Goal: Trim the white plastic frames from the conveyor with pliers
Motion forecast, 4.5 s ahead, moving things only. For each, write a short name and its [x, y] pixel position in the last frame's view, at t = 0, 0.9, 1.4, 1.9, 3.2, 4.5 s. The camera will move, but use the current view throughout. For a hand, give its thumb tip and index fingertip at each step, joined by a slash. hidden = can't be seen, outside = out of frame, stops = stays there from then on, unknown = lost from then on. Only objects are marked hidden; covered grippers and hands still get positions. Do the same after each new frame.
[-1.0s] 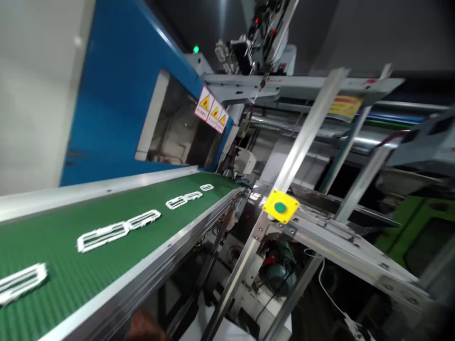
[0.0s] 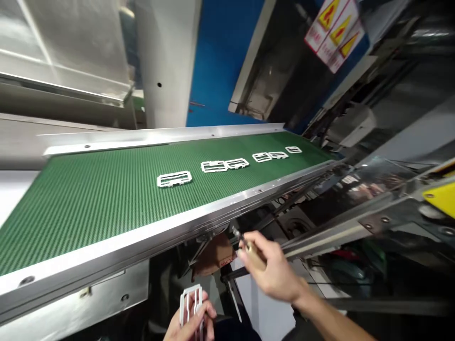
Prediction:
wooden-handled pliers: [250, 249] [189, 175] [241, 224] [287, 268] [245, 293] [228, 300]
white plastic frame: [191, 309] outside [203, 299] [237, 264] [216, 303] [199, 325]
white plastic frame: [174, 178] [176, 177] [209, 228] [242, 279] [239, 340] outside
left hand: [205, 301]/[208, 292] [136, 319]/[173, 298] unknown
right hand: [243, 258]/[243, 251] [185, 198]/[187, 179] unknown

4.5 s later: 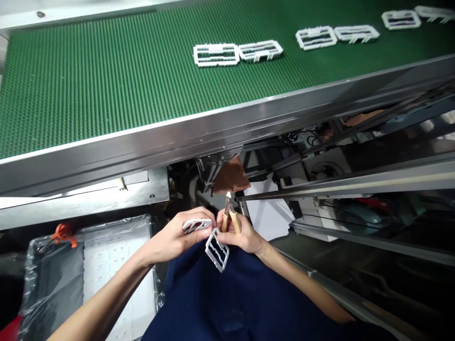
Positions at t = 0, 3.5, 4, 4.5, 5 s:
wooden-handled pliers: [230, 214] hidden outside [339, 218] [239, 231]
white plastic frame: [218, 249] hidden hidden hidden [209, 257]

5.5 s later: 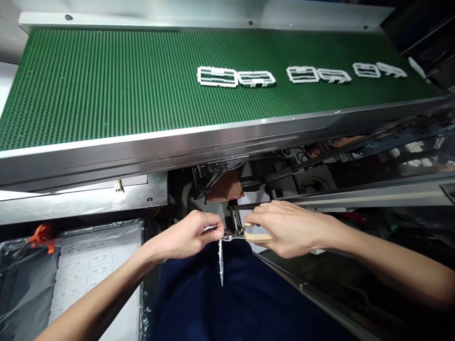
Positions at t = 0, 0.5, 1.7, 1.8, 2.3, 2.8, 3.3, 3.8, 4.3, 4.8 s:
wooden-handled pliers: [247, 235] [253, 240] [252, 247] [252, 246] [256, 236] [258, 217] [264, 206] [251, 221] [248, 219] [239, 195]
white plastic frame: [210, 228] [215, 233] [219, 244] [220, 244] [218, 234] [217, 248] [212, 238] [211, 245] [209, 242] [210, 240]
white plastic frame: [221, 260] [227, 266] [232, 272] [233, 272] [232, 259] [232, 250] [216, 235] [216, 240] [214, 238] [216, 235]
left hand: [223, 233]/[218, 242] [228, 239]/[224, 247] [226, 247]/[226, 256] [228, 247]/[227, 256] [232, 231]/[230, 239] [234, 240]/[236, 228] [209, 212]/[223, 213] [213, 215]/[228, 219] [214, 213]/[227, 218] [212, 209]/[227, 209]
right hand: [257, 240]/[261, 235] [265, 248]/[263, 240] [271, 248]/[265, 241] [273, 246]/[266, 240] [266, 242]/[275, 243] [262, 226]/[262, 219] [268, 211]/[266, 202] [255, 225]/[250, 217] [253, 223]/[256, 221] [233, 208]/[234, 201]

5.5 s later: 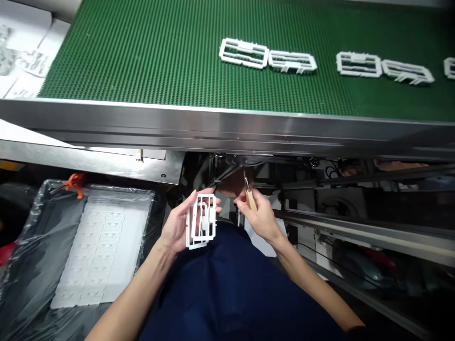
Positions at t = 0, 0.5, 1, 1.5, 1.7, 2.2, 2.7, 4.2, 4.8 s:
wooden-handled pliers: [250, 194] [228, 207] [221, 214] [221, 218] [220, 218] [216, 217] [214, 222] [229, 222] [214, 210]
white plastic frame: [197, 225] [189, 226] [186, 232] [186, 237] [185, 237] [182, 234] [179, 236] [180, 229] [176, 216]
white plastic frame: [204, 217] [197, 217] [195, 221] [195, 225] [193, 226] [191, 224] [192, 222] [205, 209] [180, 212]
left hand: [198, 195]/[212, 191] [184, 197]/[198, 190] [179, 203]/[192, 193] [177, 204]/[192, 195] [176, 204]/[190, 197] [174, 203]/[187, 195] [172, 207]/[183, 198] [171, 195]/[188, 191] [176, 190]/[175, 183]
right hand: [238, 202]/[241, 198] [217, 219]/[219, 214] [210, 227]/[213, 224] [207, 234]/[212, 225] [206, 234]/[211, 226] [203, 230]/[208, 222] [194, 243]/[204, 219] [219, 204]/[209, 214] [205, 220]/[205, 209]

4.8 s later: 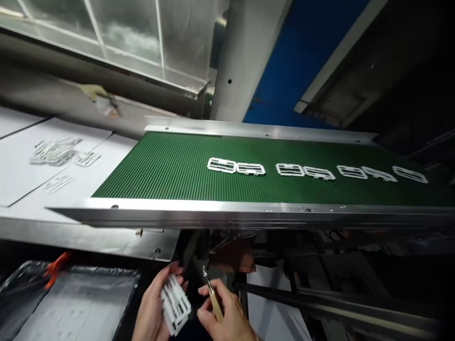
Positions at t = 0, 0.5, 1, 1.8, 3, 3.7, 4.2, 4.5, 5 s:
wooden-handled pliers: [213, 297] [242, 300] [271, 302] [226, 288] [225, 338] [240, 303] [244, 310] [241, 319] [242, 321]
white plastic frame: [173, 308] [183, 243] [197, 152] [150, 319] outside outside outside outside outside
white plastic frame: [178, 302] [186, 240] [197, 152] [150, 319] outside outside outside outside outside
white plastic frame: [222, 166] [222, 166] [228, 158] [196, 321] outside outside outside outside outside
left hand: [177, 272]/[176, 264] [215, 165]/[213, 156] [223, 172]/[210, 165] [178, 308]/[172, 322] [197, 340]/outside outside/[209, 332] [209, 329]/[216, 314] [203, 317]/[216, 315] [204, 320]/[217, 314]

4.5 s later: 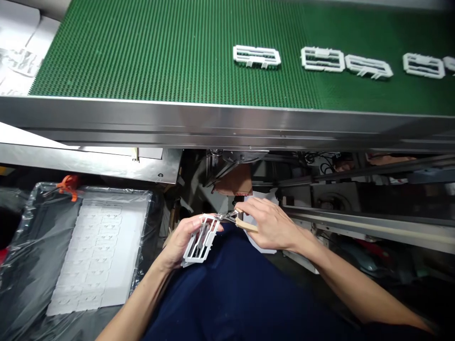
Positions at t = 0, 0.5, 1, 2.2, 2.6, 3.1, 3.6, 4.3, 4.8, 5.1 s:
wooden-handled pliers: [239, 221] [240, 222] [245, 199] [216, 208] [240, 205] [231, 195] [223, 194] outside [205, 192] [217, 186]
white plastic frame: [197, 242] [197, 244] [196, 239] [189, 225] [184, 227] [190, 221] [188, 212] [153, 227] [146, 247] [171, 240]
white plastic frame: [197, 242] [197, 244] [196, 239] [189, 225] [186, 225] [190, 221] [188, 212] [153, 227] [146, 247] [171, 240]
white plastic frame: [203, 238] [202, 240] [202, 233] [203, 208] [225, 207] [218, 208] [191, 209] [157, 224] [152, 245] [173, 240]
white plastic frame: [257, 57] [257, 57] [257, 57] [257, 57] [257, 57] [257, 57] [257, 57] [231, 39] [190, 205] [189, 196]
left hand: [203, 219]/[216, 218] [205, 221]/[217, 217] [198, 213]/[211, 205] [199, 201]/[197, 188] [183, 194]/[194, 194] [186, 188]/[199, 192] [180, 181]/[190, 182] [160, 190]/[167, 184] [172, 206]/[175, 213] [178, 205]/[182, 208]
right hand: [249, 224]/[239, 215] [249, 224]/[242, 220] [239, 214]/[240, 214] [201, 223]/[211, 209] [236, 198]/[225, 209] [226, 209]/[219, 209] [211, 210]/[220, 205] [240, 50]/[249, 24] [207, 211]/[195, 193] [200, 198]/[207, 195]

